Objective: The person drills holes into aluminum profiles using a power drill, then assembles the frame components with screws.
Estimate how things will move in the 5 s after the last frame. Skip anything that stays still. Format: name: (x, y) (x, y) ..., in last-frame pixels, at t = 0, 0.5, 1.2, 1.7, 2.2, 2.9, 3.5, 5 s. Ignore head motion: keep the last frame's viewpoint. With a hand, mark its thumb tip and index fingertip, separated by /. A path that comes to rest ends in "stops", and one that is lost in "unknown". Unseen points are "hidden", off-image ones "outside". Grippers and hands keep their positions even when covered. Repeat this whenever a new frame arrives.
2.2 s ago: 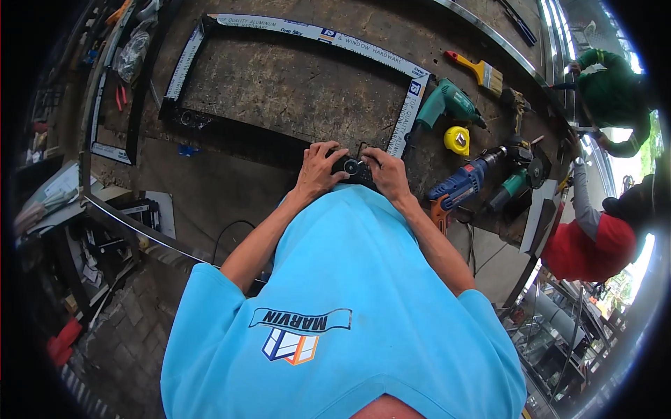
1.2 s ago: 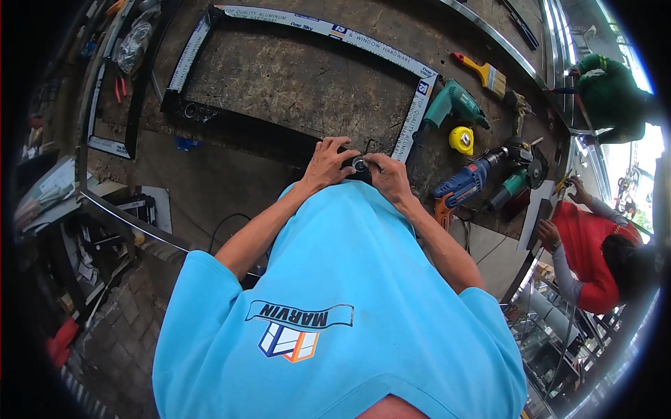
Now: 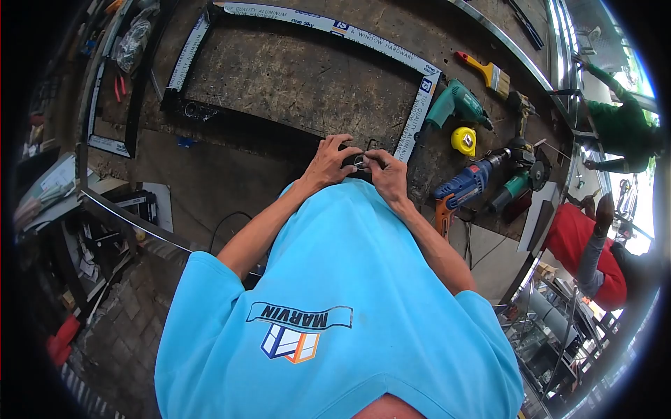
thin metal rod tool: (366, 160) (371, 162) (374, 162) (393, 170) (321, 75) (217, 64) (186, 104) (189, 100)
small round metal cutout: (360, 161) (360, 161) (363, 163) (263, 53) (263, 53) (263, 53) hidden hidden
left hand: (351, 170)/(359, 150) (351, 169)/(358, 152) (357, 164)/(364, 154) (306, 81)/(304, 77) (226, 100)/(222, 95) (126, 163)/(126, 164) (181, 145)/(177, 144) (191, 119)/(181, 112)
right hand: (370, 160)/(367, 155) (372, 161)/(372, 155) (379, 161)/(376, 155) (406, 168)/(405, 163) (318, 73)/(321, 69) (211, 64)/(223, 56) (185, 95)/(188, 94) (184, 91)/(186, 87)

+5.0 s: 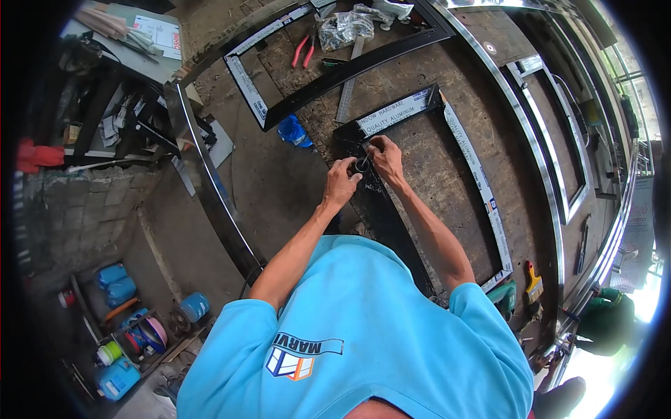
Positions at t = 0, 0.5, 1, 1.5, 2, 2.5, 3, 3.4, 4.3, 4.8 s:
thin metal rod tool: (367, 155) (365, 157) (361, 170) (369, 163) (364, 169) (369, 165) (365, 164) (362, 168) (366, 165) (362, 171)
left hand: (359, 176)/(355, 159) (359, 174)/(354, 158) (355, 164)/(363, 154) stops
right hand: (372, 145)/(373, 141) (368, 151)/(368, 144) (364, 189)/(355, 176) (380, 164)/(376, 157) (372, 176)/(368, 169) (381, 168)/(379, 161) (374, 170)/(370, 164) (370, 179)/(364, 171) (375, 170)/(371, 164) (370, 183)/(364, 174)

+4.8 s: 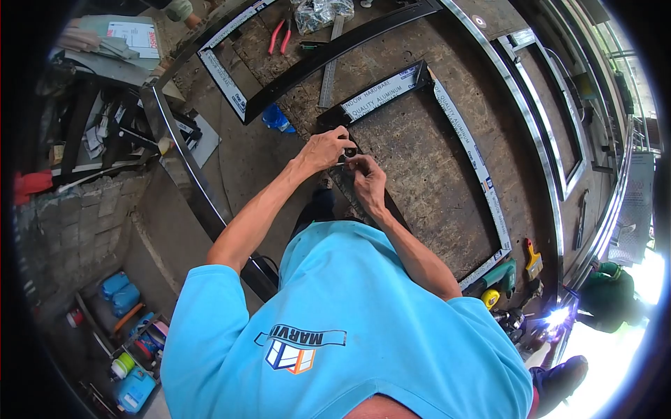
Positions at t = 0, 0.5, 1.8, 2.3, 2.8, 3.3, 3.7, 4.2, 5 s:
thin metal rod tool: (350, 158) (356, 148) (355, 153) (404, 194) (437, 198) (373, 177) (105, 118) (134, 133) (169, 151)
small round metal cutout: (349, 151) (349, 151) (347, 153) (290, 167) hidden hidden hidden hidden hidden
left hand: (342, 152)/(351, 145) (341, 150)/(347, 140) (343, 154)/(349, 145) (287, 161)/(283, 148) (327, 136)/(320, 127) (436, 305)/(446, 303) (421, 289)/(426, 287) (425, 280)/(428, 276) (424, 278)/(429, 277)
right hand: (359, 170)/(352, 161) (367, 153)/(365, 145) (366, 162)/(360, 156) (419, 195)/(418, 192) (432, 206)/(430, 194) (34, 178)/(36, 146) (97, 134)/(84, 146) (122, 135)/(118, 143) (157, 213)/(164, 215)

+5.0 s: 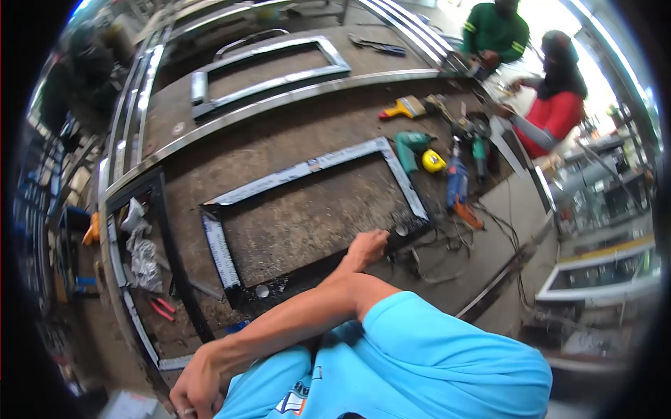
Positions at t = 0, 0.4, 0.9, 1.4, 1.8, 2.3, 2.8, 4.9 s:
black aluminum frame with two round holes: (312, 222) (312, 222) (312, 222) (305, 217) (296, 221) (132, 280) (113, 309) (118, 227)
black aluminum frame with latch: (150, 272) (150, 272) (150, 272) (150, 272) (150, 272) (150, 272) (150, 279) (181, 224)
thin metal rod tool: (190, 412) outside hidden hidden hidden hidden hidden hidden
left hand: (384, 243)/(384, 237) (395, 234)/(392, 223) (314, 226)/(304, 226) (240, 267)/(209, 275) (227, 279)/(204, 285) (163, 387)/(165, 396) (165, 390)/(171, 392) (167, 292)/(176, 294)
right hand: outside outside (377, 205)/(377, 192) (409, 211)/(413, 190) (407, 207)/(412, 182) (195, 225)/(203, 225) (170, 285)/(182, 261) (247, 246)/(244, 229)

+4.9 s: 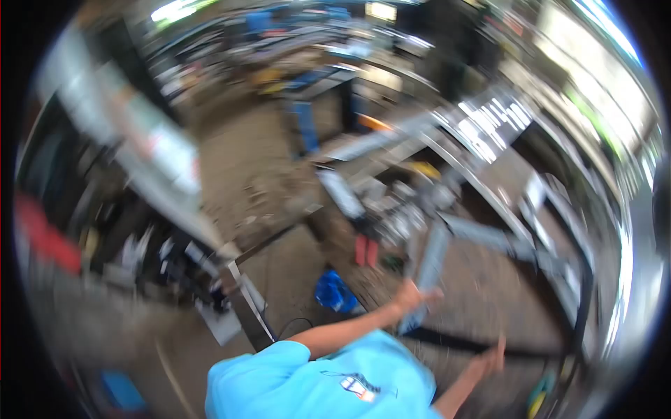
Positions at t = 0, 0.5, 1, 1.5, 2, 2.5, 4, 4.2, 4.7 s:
black aluminum frame with latch: (498, 288) (472, 318) (462, 313) (485, 321) (509, 322) (552, 251) (435, 261) (431, 267) (437, 264)
yellow paintbrush with red tip: (564, 369) (564, 369) (564, 369) (564, 369) (575, 350) (543, 375) (531, 411) outside (482, 414)
left hand: (441, 292)/(427, 292) (413, 275)/(402, 274) (424, 270)/(413, 256) (475, 370)/(487, 350) (510, 361)/(513, 347) (555, 397)/(553, 385) outside/(491, 413) outside/(500, 414) outside/(526, 397)
right hand: (496, 346)/(501, 335) (481, 363)/(467, 369) (489, 396)/(490, 391) (548, 398)/(552, 393) (569, 356)/(575, 349) (544, 369)/(546, 365) (521, 414)/(527, 407) outside (480, 416)/(484, 413)

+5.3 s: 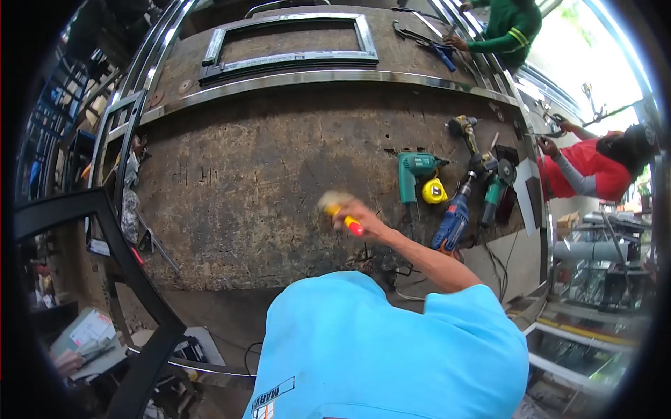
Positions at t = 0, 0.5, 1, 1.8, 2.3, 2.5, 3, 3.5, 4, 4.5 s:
black aluminum frame with latch: (79, 309) (104, 366) (91, 395) (73, 362) (69, 346) (68, 337) hidden (48, 228) (286, 181) (270, 216)
yellow paintbrush with red tip: (340, 212) (256, 306) (207, 303) (148, 258) (223, 126) (176, 290) (163, 175) (312, 232) (421, 319) (398, 154)
right hand: (353, 210)/(353, 203) (268, 288)/(259, 285) (229, 302)/(221, 301) (147, 262)/(152, 257) (230, 138)/(227, 135) (196, 272)/(193, 268) (179, 183)/(178, 178) (316, 240)/(320, 235) (430, 314)/(428, 309) (427, 149)/(418, 148)

